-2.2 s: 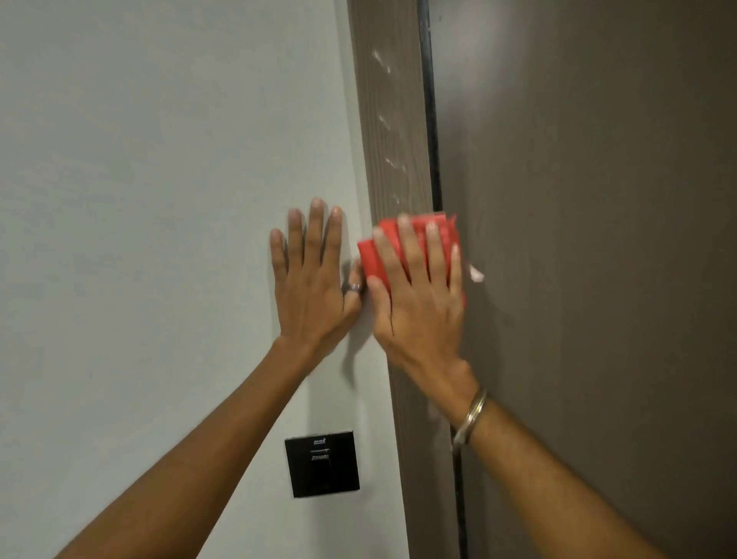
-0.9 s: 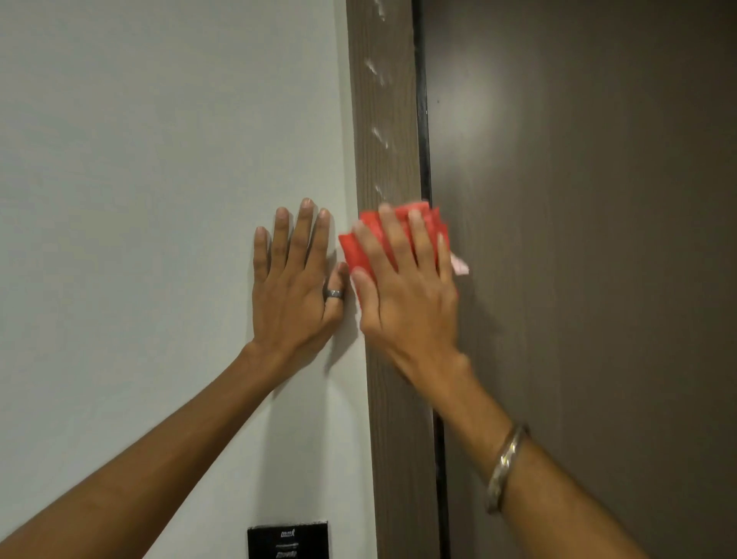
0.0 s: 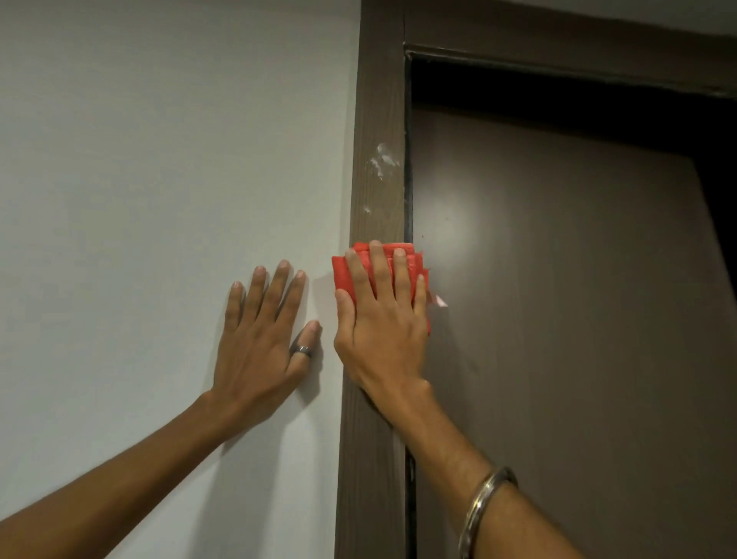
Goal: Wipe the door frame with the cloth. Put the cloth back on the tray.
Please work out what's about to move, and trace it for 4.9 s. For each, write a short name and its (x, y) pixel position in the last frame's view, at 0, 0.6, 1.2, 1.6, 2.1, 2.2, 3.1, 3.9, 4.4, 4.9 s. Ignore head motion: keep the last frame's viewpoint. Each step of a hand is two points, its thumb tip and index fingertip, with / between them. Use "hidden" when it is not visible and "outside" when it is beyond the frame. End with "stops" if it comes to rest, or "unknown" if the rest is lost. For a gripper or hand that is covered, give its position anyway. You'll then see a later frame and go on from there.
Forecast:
red cloth: (381, 277) (383, 219) (383, 172) (384, 111) (386, 86) (385, 72) (381, 280) outside outside hidden
left hand: (311, 326)/(294, 271) (319, 258)/(300, 207) (325, 216)/(303, 167) (326, 211)/(303, 161) (324, 212)/(303, 161) (324, 210)/(302, 160) (312, 349)/(301, 294) (306, 542)/(290, 472) outside unknown
right hand: (344, 289)/(360, 244) (357, 224)/(364, 187) (353, 175)/(362, 142) (354, 115)/(364, 88) (354, 88)/(364, 63) (355, 73)/(366, 50) (339, 290)/(360, 247) outside/(348, 542) outside unknown

